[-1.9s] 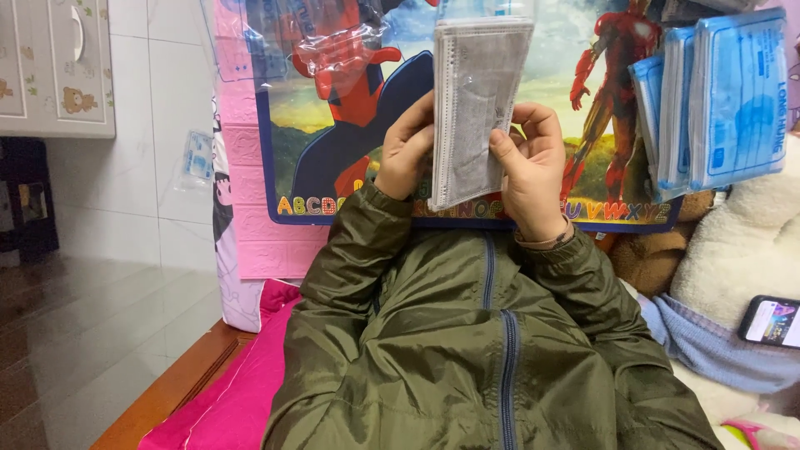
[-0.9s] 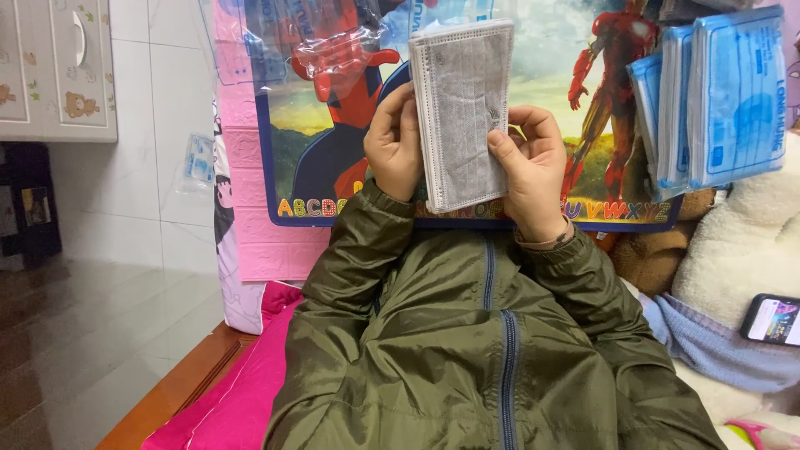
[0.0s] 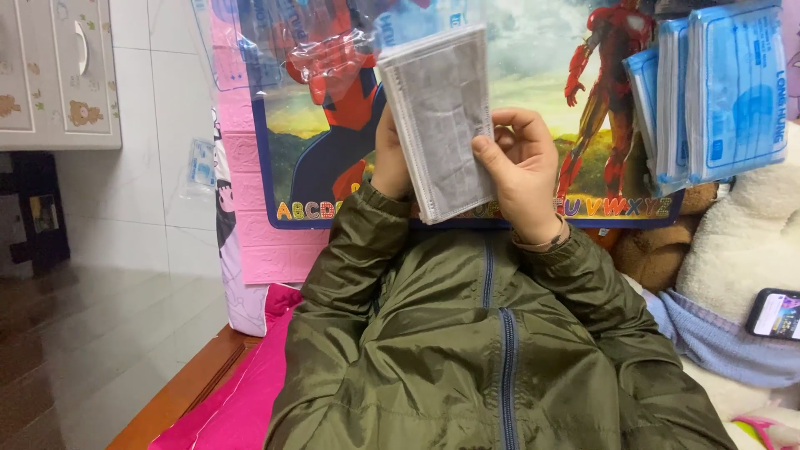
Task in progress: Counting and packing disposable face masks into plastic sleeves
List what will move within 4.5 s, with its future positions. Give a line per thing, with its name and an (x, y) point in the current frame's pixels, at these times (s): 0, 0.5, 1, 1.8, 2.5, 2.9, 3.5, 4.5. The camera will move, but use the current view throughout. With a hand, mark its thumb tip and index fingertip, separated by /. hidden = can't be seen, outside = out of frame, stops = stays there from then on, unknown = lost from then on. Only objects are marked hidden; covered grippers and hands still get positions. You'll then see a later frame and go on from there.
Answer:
grey masks in printed plastic sleeve: (441, 124) (439, 128) (450, 115) (463, 68) (470, 58) (488, 55) (498, 56) (489, 60)
left hand: (457, 142)/(440, 110) (452, 146)/(437, 112) (410, 182)/(399, 149) (457, 144)/(450, 100) (459, 145)/(460, 101) (462, 152)/(471, 106) (463, 132)/(447, 99) (459, 131)/(454, 127)
right hand: (475, 136)/(494, 115) (478, 136)/(491, 117) (487, 123)/(503, 103) (492, 130)/(514, 111) (482, 132)/(513, 114) (502, 121)/(523, 112) (532, 115)/(543, 111) (537, 145)/(532, 132)

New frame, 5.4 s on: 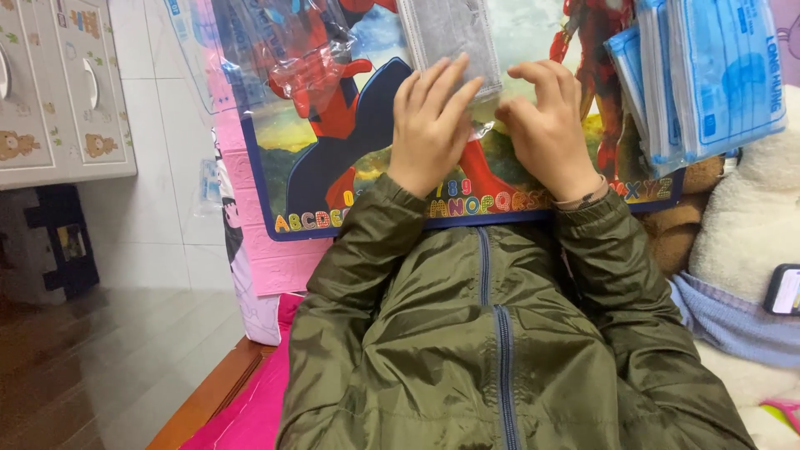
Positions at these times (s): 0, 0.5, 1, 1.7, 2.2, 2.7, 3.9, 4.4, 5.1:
left hand: (468, 112)/(475, 77) (466, 104)/(474, 72) (454, 110)/(461, 87) (434, 138)/(440, 127) (450, 126)/(444, 127) (444, 128)/(442, 130) (440, 133)/(438, 114) (436, 117)/(424, 113) (435, 115)/(441, 102)
right hand: (497, 109)/(505, 108) (526, 122)/(527, 114) (484, 97)/(487, 89) (492, 108)/(498, 107) (494, 110)/(496, 101) (498, 123)/(491, 108) (497, 92)/(510, 90) (501, 127)/(500, 103) (497, 77)/(509, 83)

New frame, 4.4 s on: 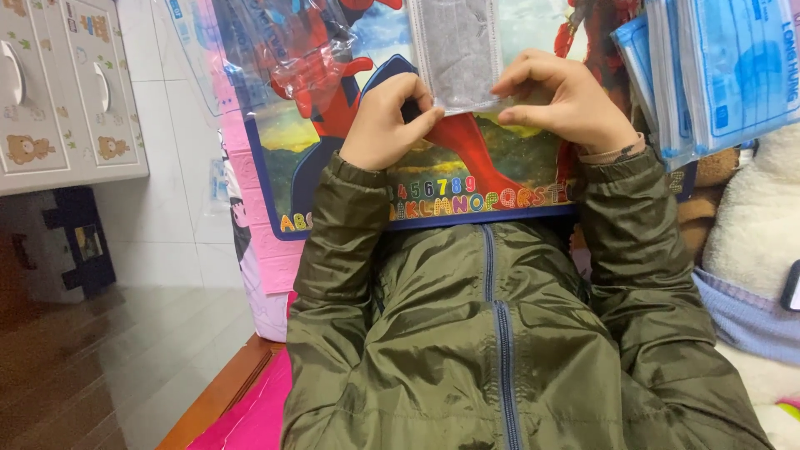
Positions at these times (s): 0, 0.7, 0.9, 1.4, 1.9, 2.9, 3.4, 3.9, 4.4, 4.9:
grey masks in printed plastic sleeve: (456, 53) (450, 50) (450, 51) (449, 52) (448, 53) (452, 52) (454, 43) (437, 33) (431, 31) (423, 21)
left hand: (436, 112)/(424, 109) (436, 111)/(441, 97) (438, 114)/(437, 110) (435, 116)/(425, 117) (439, 120)/(431, 113) (425, 89)/(412, 98) (416, 91)/(406, 84) (419, 98)/(405, 73) (420, 119)/(405, 79) (416, 113)/(422, 94)
right hand: (502, 121)/(501, 96) (498, 71)/(510, 77) (497, 72)/(511, 77) (495, 75)/(510, 79) (496, 73)/(510, 78) (498, 69)/(514, 73) (513, 61)/(523, 40) (500, 76)/(500, 57) (517, 75)/(500, 98) (573, 55)/(507, 53)

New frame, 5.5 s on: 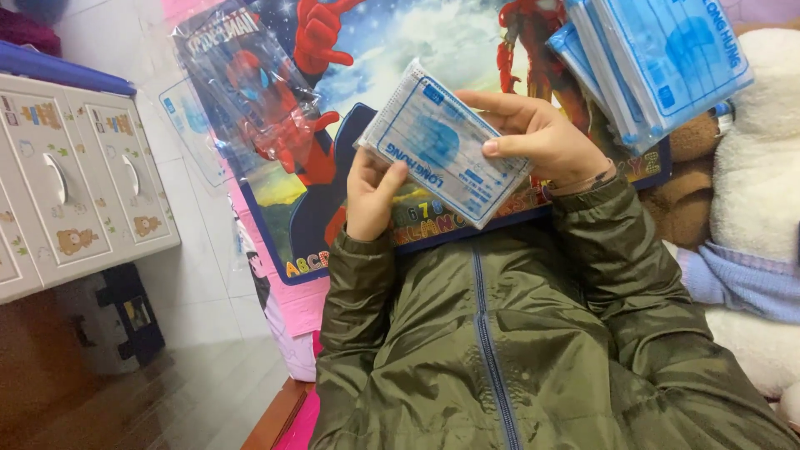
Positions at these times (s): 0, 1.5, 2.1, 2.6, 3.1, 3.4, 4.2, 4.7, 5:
grey masks in printed plastic sleeve: (445, 144) (421, 182) (439, 120) (442, 119) (450, 123) (452, 125) (416, 125) (420, 93) (455, 31)
left hand: (397, 169)/(390, 136) (382, 161)/(385, 146) (393, 171)/(390, 136) (402, 161)/(398, 137) (410, 166)/(406, 140) (411, 169)/(405, 142) (366, 147)/(364, 119) (379, 141)/(367, 99) (402, 104)/(391, 62)
right hand: (489, 156)/(458, 97) (458, 167)/(446, 108) (505, 103)/(507, 87) (508, 105)/(508, 82) (499, 125)/(516, 59) (505, 125)/(504, 86) unknown

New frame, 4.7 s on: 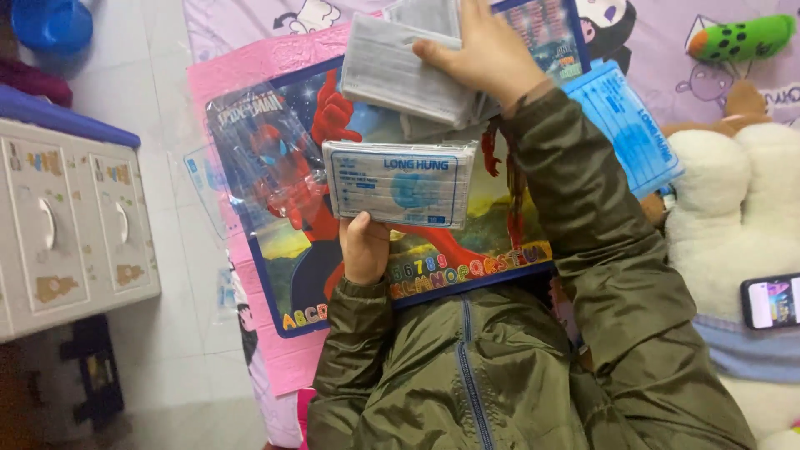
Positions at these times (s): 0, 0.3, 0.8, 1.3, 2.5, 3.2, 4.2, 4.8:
grey masks in printed plastic sleeve: (399, 184) (422, 146) (515, 28) (477, 107) stops
stack of loose grey masks: (410, 70) (399, 73) (399, 73) (381, 80) (385, 210) (371, 207) (382, 197) (380, 211)
left hand: (365, 218)/(358, 185) (384, 191)/(377, 161) (396, 220)/(400, 203) (387, 229)/(389, 214) (358, 209)/(328, 184) (343, 203)/(333, 190) (417, 251)/(406, 230) (367, 230)/(351, 205)
right hand: (418, 46)/outside (470, 138)/(471, 107) (552, 21)/(555, 16) (421, 86)/(415, 31) (434, 195)/(442, 165) (401, 237)/(384, 192) (416, 214)/(419, 185) (432, 205)/(407, 184)

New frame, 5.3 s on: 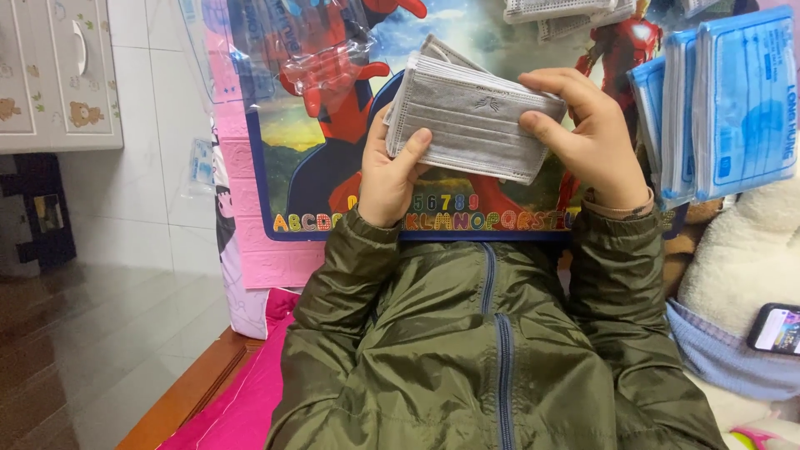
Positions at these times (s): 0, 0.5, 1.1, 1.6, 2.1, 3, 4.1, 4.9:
stack of loose grey masks: (472, 119) (493, 151) (509, 115) (503, 123) (506, 122) stops
left hand: (421, 138)/(409, 103) (486, 172)/(454, 119) (448, 150)/(432, 95) (435, 111)/(422, 78) (421, 142)/(431, 109) (433, 156)/(438, 98) (437, 143)/(436, 104) (451, 151)/(453, 144)
right hand: (525, 121)/(523, 80) (489, 171)/(489, 116) (537, 132)/(556, 96) (457, 178)/(455, 128) (454, 158)/(459, 123) (540, 110)/(552, 107) (455, 165)/(475, 127) (505, 124)/(511, 118)

